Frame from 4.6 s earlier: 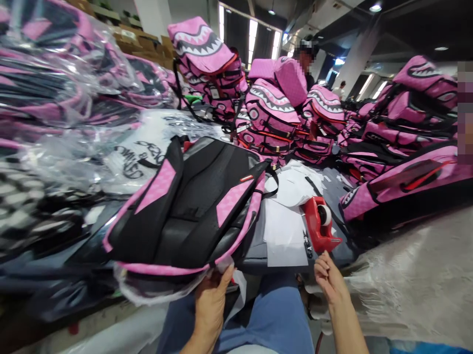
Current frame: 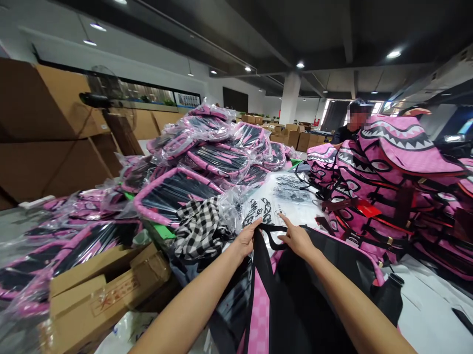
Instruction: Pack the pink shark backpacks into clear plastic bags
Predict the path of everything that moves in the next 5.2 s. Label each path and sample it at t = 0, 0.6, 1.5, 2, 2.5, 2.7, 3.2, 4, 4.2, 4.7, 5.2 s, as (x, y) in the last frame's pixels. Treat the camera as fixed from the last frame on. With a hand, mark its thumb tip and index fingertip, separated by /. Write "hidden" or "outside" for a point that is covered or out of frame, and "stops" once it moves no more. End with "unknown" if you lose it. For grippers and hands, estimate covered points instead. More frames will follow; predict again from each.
pink and black shark backpack: (318, 295) (324, 320) (320, 321) (331, 348) (321, 338) (315, 320) (311, 334) (313, 330) (315, 328) (313, 327) (311, 325)
left hand: (265, 216)/(264, 227) (322, 239)/(314, 238) (374, 287)/(381, 288) (409, 296)/(409, 292) outside (316, 260)/(304, 238) (303, 261)/(309, 246) (338, 282)/(320, 253) (334, 280)/(318, 252) (326, 262)/(316, 243) outside
right hand: (278, 236)/(274, 229) outside (416, 322)/(420, 314) (467, 293)/(453, 287) (342, 257)/(345, 250) (342, 260)/(343, 247) (341, 278)/(343, 262) (329, 258)/(333, 254) (343, 259)/(338, 248) (341, 262)/(338, 253) (309, 296)/(305, 277)

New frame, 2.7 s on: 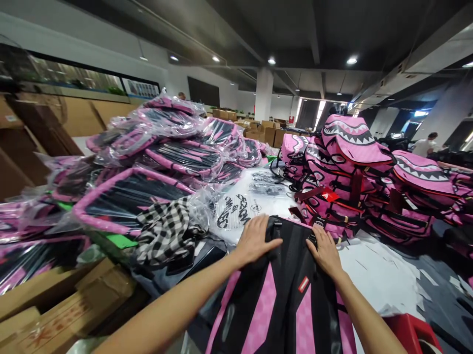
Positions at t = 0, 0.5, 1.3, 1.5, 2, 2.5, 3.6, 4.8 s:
pink and black shark backpack: (285, 293) (282, 305) (285, 303) (287, 301) (285, 301) (282, 298) (283, 308) (287, 291)
left hand: (283, 242)/(274, 225) (274, 246)/(279, 233) (305, 260)/(291, 239) (302, 258)/(289, 238) (296, 245)/(288, 231) (302, 348)/(301, 335) (288, 344)/(289, 286) (278, 260)/(278, 247)
right hand: (308, 240)/(310, 229) (307, 255)/(308, 242) (299, 241)/(303, 238) (310, 240)/(306, 232) (309, 243)/(306, 236) (281, 276)/(278, 261) (279, 318)/(282, 324) (281, 234)/(278, 231)

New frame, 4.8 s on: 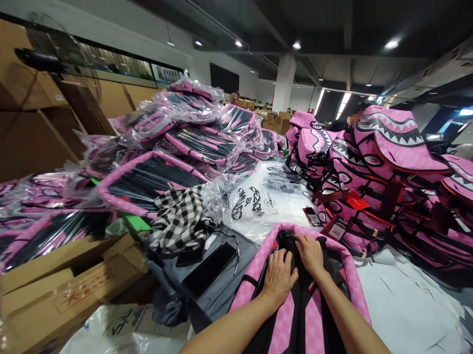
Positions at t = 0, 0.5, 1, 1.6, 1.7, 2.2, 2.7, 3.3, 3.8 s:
pink and black shark backpack: (299, 300) (302, 281) (302, 289) (302, 305) (299, 313) stops
clear plastic bag with black print: (260, 201) (260, 201) (255, 205) (276, 244) (278, 249) (278, 271) (280, 272) (294, 282) (295, 292)
left hand: (291, 263)/(292, 249) (315, 293)/(310, 257) unknown
right hand: (296, 235)/(293, 231) (281, 218)/(277, 216) (271, 185)/(268, 187) (324, 283)/(314, 283) (329, 293)/(317, 293) (345, 291)/(333, 293) (330, 263)/(324, 255) (331, 271)/(330, 285) (354, 323)/(339, 318)

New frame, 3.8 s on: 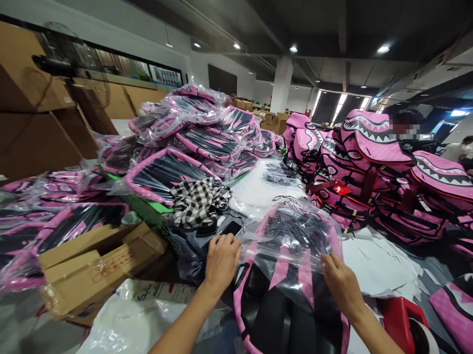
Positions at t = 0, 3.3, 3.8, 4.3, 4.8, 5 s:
pink and black shark backpack: (292, 283) (292, 283) (295, 251) (288, 252) stops
clear plastic bag with black print: (288, 251) hidden (294, 261) (277, 271) (280, 273) (279, 266)

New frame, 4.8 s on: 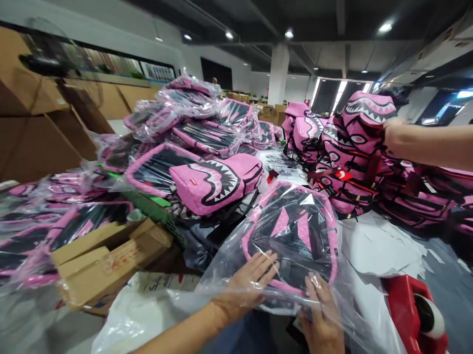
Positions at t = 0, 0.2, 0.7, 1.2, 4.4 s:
clear plastic bag with black print: (285, 256) (284, 251) (289, 251) (283, 252) (293, 276)
left hand: (272, 288)/(280, 268) (269, 278)/(273, 275) (285, 291)/(288, 267) (313, 328)/(309, 311) (208, 309)/(201, 322)
right hand: (301, 303)/(304, 281) (294, 286)/(290, 274) (322, 298)/(323, 279) (339, 330)/(337, 313) outside

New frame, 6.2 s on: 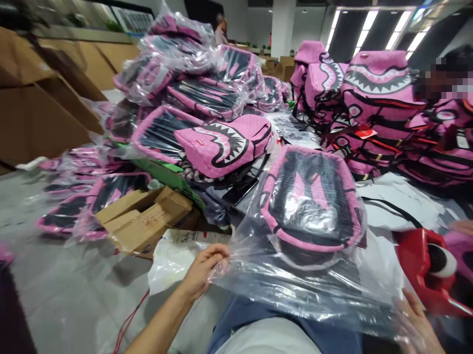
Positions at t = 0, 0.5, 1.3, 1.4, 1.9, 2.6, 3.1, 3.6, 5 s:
clear plastic bag with black print: (309, 234) (307, 223) (308, 215) (308, 217) (308, 213) (301, 211) (302, 212) (303, 213) (309, 205)
left hand: (228, 253)/(229, 249) (227, 249)/(226, 260) (304, 259)/(294, 239) (307, 260)/(294, 242) (295, 239)/(287, 245) (295, 237)/(282, 242) unknown
right hand: (399, 307)/(398, 292) (417, 302)/(405, 307) (412, 273)/(399, 270) (412, 273)/(398, 269) (413, 269)/(399, 265) outside (470, 297)/(451, 304) (437, 306)/(416, 318) (320, 259)/(327, 254)

